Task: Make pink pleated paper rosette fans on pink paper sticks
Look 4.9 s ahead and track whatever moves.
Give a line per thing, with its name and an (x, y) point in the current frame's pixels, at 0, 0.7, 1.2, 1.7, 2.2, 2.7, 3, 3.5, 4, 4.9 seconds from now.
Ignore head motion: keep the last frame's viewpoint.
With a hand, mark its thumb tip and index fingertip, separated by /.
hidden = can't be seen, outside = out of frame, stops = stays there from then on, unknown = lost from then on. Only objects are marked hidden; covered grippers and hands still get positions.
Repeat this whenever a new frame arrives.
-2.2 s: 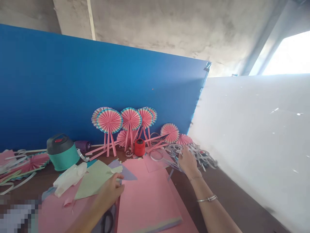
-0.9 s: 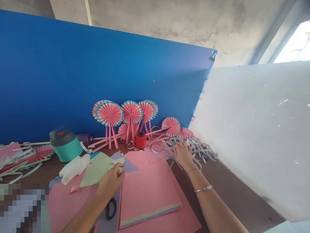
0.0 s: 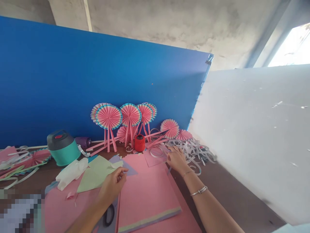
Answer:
long lavender paper strip: (170, 155) (157, 176) (136, 172) (135, 170) (133, 171) (133, 174) (133, 174) (134, 173) stops
left hand: (125, 174)/(127, 172) (127, 171)/(133, 164) (131, 174)/(131, 176) (131, 174)/(130, 177) (124, 172)/(126, 173) (120, 176)/(122, 171) (118, 178)/(122, 173) stops
right hand: (170, 158)/(168, 160) (153, 165)/(154, 167) (151, 166)/(147, 167) (152, 161)/(148, 154) (152, 168)/(149, 172) (156, 171)/(150, 169) stops

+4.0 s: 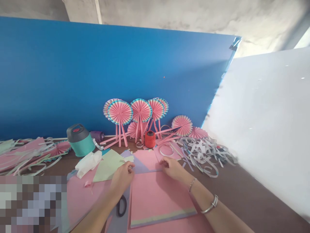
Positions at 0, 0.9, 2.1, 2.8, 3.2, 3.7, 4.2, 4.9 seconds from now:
pink paper sheet with striped edge: (160, 194) (160, 194) (160, 194) (160, 194) (158, 195) (153, 200) stops
long lavender paper strip: (148, 172) (148, 170) (148, 170) (149, 179) stops
short lavender paper strip: hidden hidden hidden (183, 167) (183, 167) (183, 167) (181, 171) (176, 166)
left hand: (128, 173)/(134, 168) (128, 173)/(133, 168) (128, 174)/(133, 168) (130, 168)/(134, 165) (157, 206)/(166, 195) (156, 208)/(161, 212) (155, 208)/(159, 213) (155, 206)/(158, 212)
right hand: (166, 170)/(161, 166) (166, 170)/(160, 166) (167, 169)/(162, 163) (192, 153)/(189, 155) (184, 153)/(183, 153) (183, 153)/(179, 151) (184, 174)/(181, 174) (178, 157)/(176, 157)

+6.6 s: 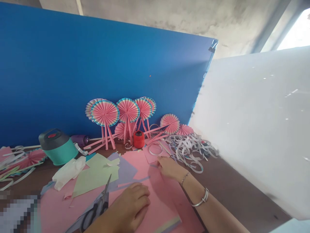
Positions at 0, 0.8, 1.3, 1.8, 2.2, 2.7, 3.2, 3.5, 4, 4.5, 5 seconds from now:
short lavender paper strip: (155, 164) (158, 165) (157, 166) (156, 169) (157, 168) (157, 166) (154, 173) (152, 178) stops
left hand: (148, 206)/(152, 210) (148, 205)/(153, 207) (149, 206)/(153, 207) (149, 204)/(153, 210) (148, 204)/(153, 210) (146, 206)/(154, 202) (143, 209)/(155, 201) (141, 209)/(154, 204) stops
right hand: (162, 167)/(158, 166) (163, 169)/(159, 165) (165, 171)/(159, 165) (165, 175)/(160, 171) (164, 173)/(160, 169) (160, 166)/(159, 169) unknown

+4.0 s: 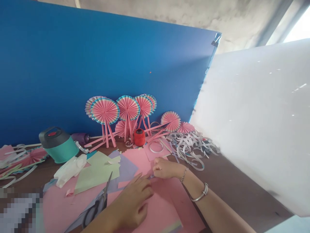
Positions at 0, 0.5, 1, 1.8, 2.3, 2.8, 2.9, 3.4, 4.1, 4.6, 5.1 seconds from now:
pink paper sheet with striped edge: (140, 206) (140, 206) (140, 206) (140, 206) (140, 206) (140, 206) (140, 206) (140, 206) (144, 201) (145, 198) (145, 198)
short lavender paper strip: (152, 176) (152, 176) (153, 176) (153, 176) (153, 176) (154, 176) (154, 176) (155, 175) (153, 170) (152, 169) (152, 168)
left hand: (144, 207)/(153, 203) (143, 207)/(154, 201) (143, 207)/(154, 201) (144, 207)/(154, 201) (144, 207)/(154, 200) (145, 208)/(154, 199) (145, 208)/(154, 199) (144, 207)/(155, 199) (139, 181)/(142, 169) (139, 177)/(139, 181) (138, 177)/(139, 181)
right hand: (156, 174)/(161, 178) (156, 174)/(160, 178) (155, 174)/(160, 179) (156, 174)/(160, 179) (157, 173)/(161, 178) (159, 173)/(161, 177) (160, 173)/(162, 176) (162, 174)/(164, 176) (160, 167)/(157, 169) (156, 168)/(157, 169) (160, 165)/(159, 169)

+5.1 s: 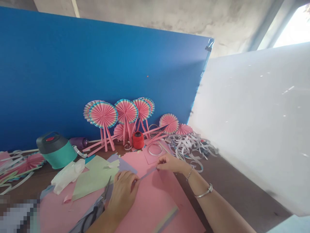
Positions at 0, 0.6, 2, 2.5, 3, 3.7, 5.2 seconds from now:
pink paper sheet with striped edge: (144, 203) (143, 200) (146, 194) (145, 197) stops
long pale green paper strip: hidden hidden (166, 147) (146, 154) (133, 171) (130, 176) (130, 177)
left hand: (137, 180)/(138, 185) (136, 179)/(136, 181) (145, 195)/(149, 195) (123, 166)/(126, 166) (123, 166)/(121, 178) (115, 179)/(115, 183) (114, 182)/(116, 184)
right hand: (159, 168)/(158, 172) (162, 153)/(158, 155) (171, 150)/(169, 151) (155, 157)/(154, 157) (148, 171)/(145, 172) (145, 172)/(138, 173) (147, 174)/(138, 171)

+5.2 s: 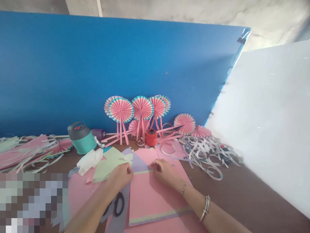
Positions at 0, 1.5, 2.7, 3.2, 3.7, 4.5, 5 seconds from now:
pink paper sheet with striped edge: (160, 193) (160, 193) (160, 193) (160, 193) (160, 193) (156, 199) (156, 199)
long pale green paper strip: (142, 172) (150, 172) (142, 174) stops
short pale green paper strip: hidden hidden (181, 151) (176, 146) (175, 150) (159, 174) (158, 173)
left hand: (128, 174)/(129, 176) (128, 183)/(138, 177) (152, 192)/(157, 187) (151, 191)/(157, 187) (151, 191)/(157, 188) (147, 190)/(156, 190) (147, 190)/(156, 190)
right hand: (159, 172)/(150, 168) (167, 173)/(165, 175) (185, 152)/(179, 153) (178, 151)/(177, 154) (179, 148)/(173, 146) (166, 171)/(171, 177) (164, 172)/(170, 176)

